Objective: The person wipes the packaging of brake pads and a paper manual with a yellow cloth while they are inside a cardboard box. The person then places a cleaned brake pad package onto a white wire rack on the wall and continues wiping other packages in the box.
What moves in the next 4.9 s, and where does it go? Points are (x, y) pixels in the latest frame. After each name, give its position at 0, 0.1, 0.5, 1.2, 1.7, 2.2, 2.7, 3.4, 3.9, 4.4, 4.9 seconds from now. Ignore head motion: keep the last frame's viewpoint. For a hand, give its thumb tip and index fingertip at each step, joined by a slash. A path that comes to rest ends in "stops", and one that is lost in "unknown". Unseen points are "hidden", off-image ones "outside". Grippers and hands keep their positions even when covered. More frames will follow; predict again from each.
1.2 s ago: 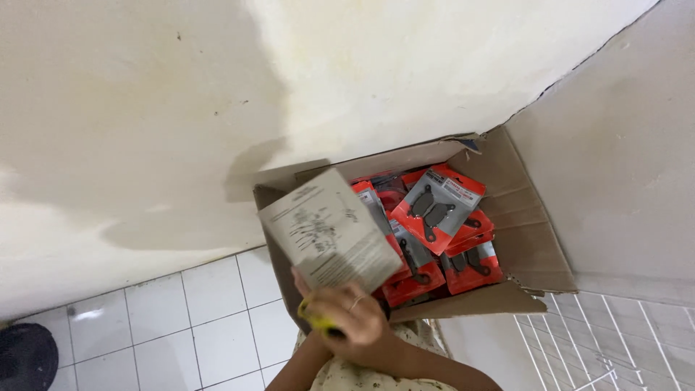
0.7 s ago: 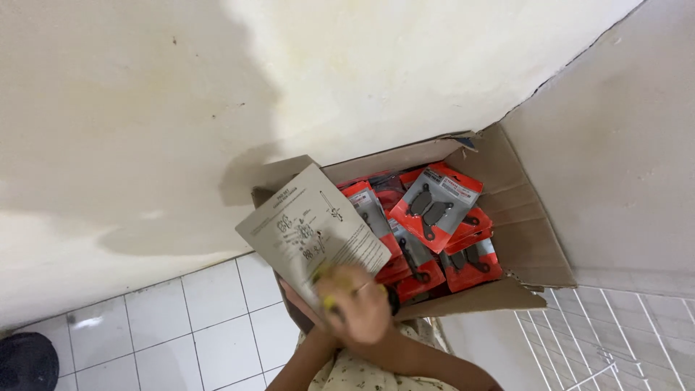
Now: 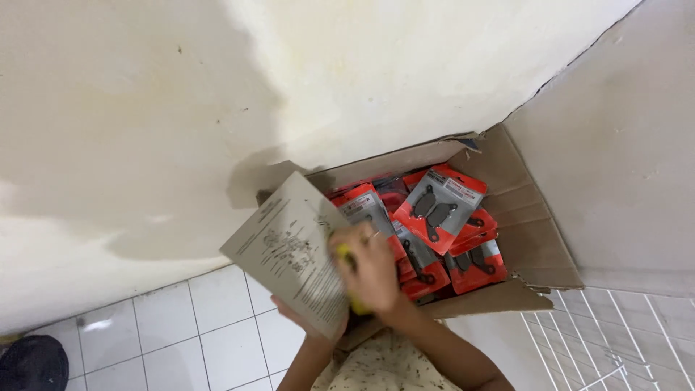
package with printed diagram backing: (293, 253) (290, 253) (310, 250) (324, 256) (345, 251) (343, 264) (339, 271) (313, 264) (315, 250) (347, 262) (345, 255)
yellow and black cleaning tool: (349, 272) (362, 258) (328, 269) (378, 256) (331, 297) (359, 247) (352, 237) (376, 251) (372, 268) (361, 262) (350, 314)
left hand: (276, 292)/(299, 262) (267, 297)/(295, 255) (283, 300)/(312, 264) (308, 276)/(334, 254) (340, 273)/(346, 257) (323, 265)/(345, 254) (312, 266)/(337, 255) (282, 291)/(309, 260) (277, 268)/(310, 238) (306, 268)/(344, 244) (302, 263)/(335, 243)
right hand: (337, 256)/(336, 241) (350, 238)/(352, 223) (323, 273)/(319, 263) (373, 235)/(373, 222) (330, 281)/(325, 260) (352, 241)/(348, 219) (344, 232)/(344, 215) (368, 237)/(370, 220) (364, 264)/(365, 253) (364, 259)/(367, 249) (356, 291)/(348, 296)

